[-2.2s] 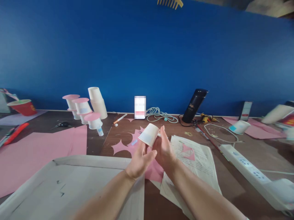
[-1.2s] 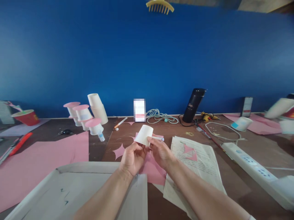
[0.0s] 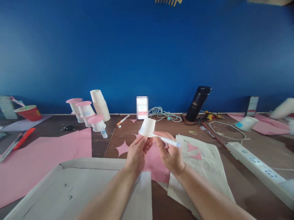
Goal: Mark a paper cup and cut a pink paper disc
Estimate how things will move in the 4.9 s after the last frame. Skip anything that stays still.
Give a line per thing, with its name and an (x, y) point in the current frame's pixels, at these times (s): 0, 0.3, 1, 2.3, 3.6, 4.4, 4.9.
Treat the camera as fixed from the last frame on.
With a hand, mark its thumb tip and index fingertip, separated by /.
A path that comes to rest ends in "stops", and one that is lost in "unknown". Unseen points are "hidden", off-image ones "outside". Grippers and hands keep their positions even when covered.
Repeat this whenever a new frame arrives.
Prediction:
white paper cup: (147, 128) (148, 128) (148, 129) (148, 129) (149, 129) (155, 130) (149, 129)
white marker with blue end: (166, 140) (163, 140) (165, 138) (165, 137) (166, 138) (166, 135) (172, 136)
left hand: (148, 136)/(148, 135) (149, 137)/(151, 136) (149, 137)/(150, 137) (147, 136)/(149, 137) (145, 137)/(146, 137) (152, 139)/(154, 139) (148, 136)/(149, 137)
right hand: (157, 139)/(154, 134) (154, 140)/(151, 136) (156, 138)/(152, 136) (157, 137)/(154, 136) (158, 137)/(155, 134) (159, 130)/(160, 129) (166, 134)/(162, 127)

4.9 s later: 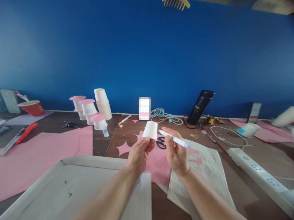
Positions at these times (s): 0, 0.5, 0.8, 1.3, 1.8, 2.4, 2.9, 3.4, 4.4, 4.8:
white paper cup: (151, 130) (151, 130) (151, 130) (151, 130) (152, 131) (152, 131) (152, 130) (158, 133) (152, 129) (152, 129)
white marker with blue end: (174, 139) (168, 140) (167, 140) (167, 140) (169, 138) (169, 137) (178, 135) (167, 137) (167, 140) (167, 140)
right hand: (168, 136)/(164, 129) (160, 140)/(157, 137) (159, 139)/(156, 137) (160, 139)/(157, 137) (161, 138)/(158, 137) (162, 138)/(159, 137) (171, 131)/(168, 128) (162, 132)/(162, 131) (159, 140)/(156, 136) (159, 139)/(156, 136)

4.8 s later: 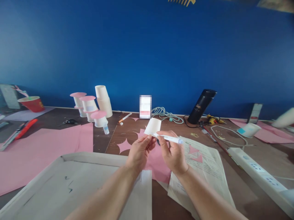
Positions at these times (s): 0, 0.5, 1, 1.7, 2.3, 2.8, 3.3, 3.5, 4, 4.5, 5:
white paper cup: (153, 127) (153, 128) (153, 128) (155, 127) (159, 130) (153, 128) (153, 128) (153, 128) (153, 128) (157, 128) (154, 128)
white marker with blue end: (168, 137) (170, 136) (171, 136) (175, 133) (172, 135) (174, 138) (168, 138) (168, 139) (167, 138) (168, 131) (175, 132)
right hand: (160, 137)/(157, 134) (161, 136)/(158, 134) (162, 136)/(159, 134) (170, 126)/(169, 126) (164, 129)/(162, 128) (166, 136)/(162, 130) (160, 137)/(157, 135) (159, 138)/(156, 135) (159, 138)/(156, 134) (164, 129)/(164, 128) (168, 129)/(170, 125)

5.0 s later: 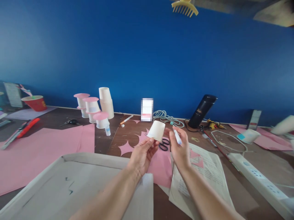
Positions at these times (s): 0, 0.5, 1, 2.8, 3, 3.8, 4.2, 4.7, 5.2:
white marker with blue end: (177, 136) (173, 142) (171, 141) (175, 138) (175, 140) (172, 142) (172, 141) (172, 141) (175, 136)
right hand: (170, 133)/(172, 128) (163, 142)/(161, 138) (162, 141)/(159, 139) (170, 132)/(163, 131) (167, 133)/(164, 132) (163, 142)/(160, 138) (164, 140)/(160, 138) (164, 141)/(161, 141) (170, 132)/(170, 129)

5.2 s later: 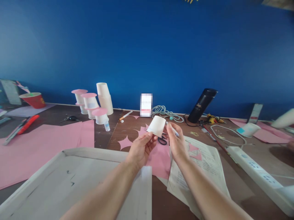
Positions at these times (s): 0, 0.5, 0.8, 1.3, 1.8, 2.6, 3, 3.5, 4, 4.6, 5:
white marker with blue end: (173, 130) (170, 130) (171, 135) (169, 133) (168, 134) (173, 131) (177, 132) (168, 134) (169, 135) (171, 134) (182, 130)
left hand: (152, 133)/(153, 134) (157, 135)/(157, 136) (154, 133)/(154, 134) (154, 133)/(154, 134) (154, 133)/(155, 134) (156, 136)/(158, 137) (152, 133)/(154, 134) (154, 133)/(154, 134) (153, 133)/(155, 134) (153, 132)/(153, 134) (150, 133)/(152, 133)
right hand: (168, 126)/(169, 124) (164, 127)/(167, 124) (164, 134)/(161, 129) (162, 134)/(158, 132) (160, 134)/(157, 133) (165, 127)/(164, 127) (169, 130)/(165, 125) (161, 134)/(158, 132) (161, 134)/(158, 131) (163, 134)/(160, 132) (176, 125)/(174, 123)

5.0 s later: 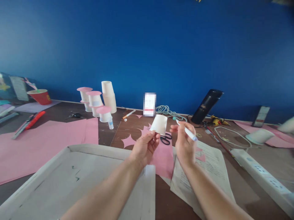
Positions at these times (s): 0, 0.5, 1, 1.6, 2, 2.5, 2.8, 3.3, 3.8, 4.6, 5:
white paper cup: (159, 125) (164, 127) (157, 125) (158, 125) (157, 125) (157, 125) (157, 125) (158, 125) (157, 125) (162, 128) (164, 128)
white marker with blue end: (187, 130) (178, 131) (180, 135) (177, 134) (176, 135) (176, 134) (175, 134) (178, 136) (175, 134) (181, 131) hidden
left hand: (154, 132)/(156, 132) (159, 134)/(162, 135) (155, 132)/(156, 133) (155, 132)/(157, 133) (155, 133)/(156, 133) (155, 132)/(156, 133) (155, 132)/(156, 133) (157, 131)/(158, 132) (158, 133)/(159, 134) (166, 142)/(169, 146) (161, 142)/(164, 141)
right hand: (181, 125)/(179, 123) (170, 127)/(168, 125) (171, 133)/(169, 127) (168, 132)/(166, 130) (166, 133)/(163, 131) (167, 133)/(165, 130) (167, 133)/(164, 131) (167, 134)/(165, 129) (166, 133)/(163, 131) (174, 123)/(169, 122) (172, 125)/(168, 124)

